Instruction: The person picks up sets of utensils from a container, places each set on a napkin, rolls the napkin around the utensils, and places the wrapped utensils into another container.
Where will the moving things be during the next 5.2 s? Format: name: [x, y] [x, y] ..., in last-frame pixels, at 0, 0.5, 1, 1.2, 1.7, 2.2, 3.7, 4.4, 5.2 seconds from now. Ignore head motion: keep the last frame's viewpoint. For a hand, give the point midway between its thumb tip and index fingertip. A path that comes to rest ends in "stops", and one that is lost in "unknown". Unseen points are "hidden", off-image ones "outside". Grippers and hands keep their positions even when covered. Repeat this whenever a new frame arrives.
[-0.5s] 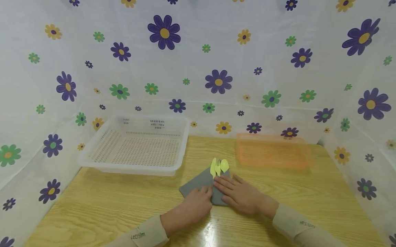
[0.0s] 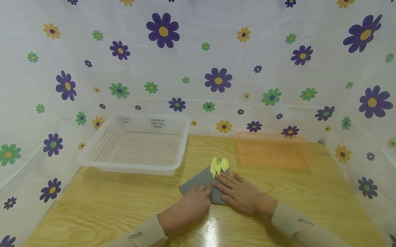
left hand: [200, 196] [201, 194] [192, 191] [188, 190] [184, 186] [185, 185] [196, 177] [205, 176] [205, 189]

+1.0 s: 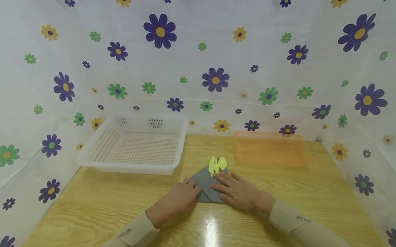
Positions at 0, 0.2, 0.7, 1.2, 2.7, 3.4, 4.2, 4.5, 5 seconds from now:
gray napkin with yellow-green plastic utensils: [210, 183] [210, 182] [211, 182] [210, 183] [213, 182] [216, 181] stops
left hand: [191, 190] [187, 189] [183, 185] [184, 185] [195, 176] [204, 175] [204, 188] stops

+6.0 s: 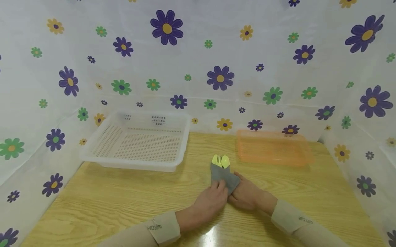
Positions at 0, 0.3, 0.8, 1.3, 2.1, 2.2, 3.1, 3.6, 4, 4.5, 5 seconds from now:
right hand: [216, 182] [216, 183] [216, 182] [219, 181] [225, 180] [227, 182] [227, 185] [227, 183] [226, 183] [222, 185] [222, 187]

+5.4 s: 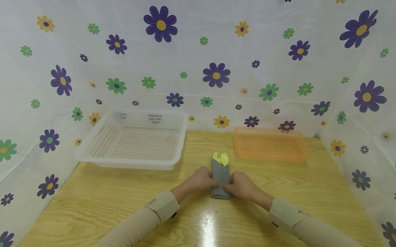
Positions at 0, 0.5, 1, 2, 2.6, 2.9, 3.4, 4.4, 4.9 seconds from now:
gray napkin with yellow-green plastic utensils: [221, 176] [222, 175] [224, 174] [226, 172] [224, 169] [220, 162] [220, 156] [216, 157] [216, 156]
left hand: [209, 182] [209, 180] [215, 179] [217, 177] [214, 173] [214, 168] [213, 161] stops
right hand: [220, 186] [220, 186] [221, 185] [220, 184] [217, 181] [214, 174] [216, 166] [218, 161] [219, 163]

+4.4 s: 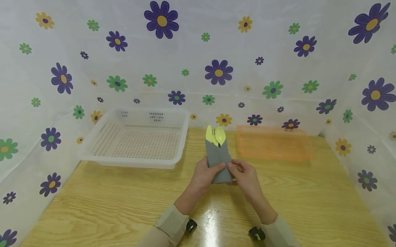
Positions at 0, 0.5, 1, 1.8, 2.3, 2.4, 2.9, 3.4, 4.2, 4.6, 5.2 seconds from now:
gray napkin with yellow-green plastic utensils: [218, 156] [218, 155] [221, 155] [221, 156] [221, 156] [221, 155] [221, 152] [219, 152] [198, 135] [183, 126] [172, 124]
left hand: [214, 158] [215, 158] [218, 158] [218, 159] [214, 155] [214, 155] [214, 156] [212, 156] [191, 140] [178, 132] [167, 129]
right hand: [220, 160] [221, 162] [221, 160] [220, 162] [218, 165] [219, 164] [220, 163] [218, 164] [200, 155] [186, 146] [180, 144]

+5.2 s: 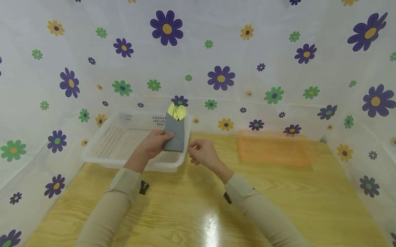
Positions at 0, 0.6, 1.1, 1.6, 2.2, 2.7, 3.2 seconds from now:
gray napkin with yellow-green plastic utensils: [175, 128] [171, 135] [172, 146] [173, 147] [174, 148] [174, 147] hidden
left hand: [170, 133] [165, 138] [163, 149] stops
right hand: [183, 148] [175, 150] stops

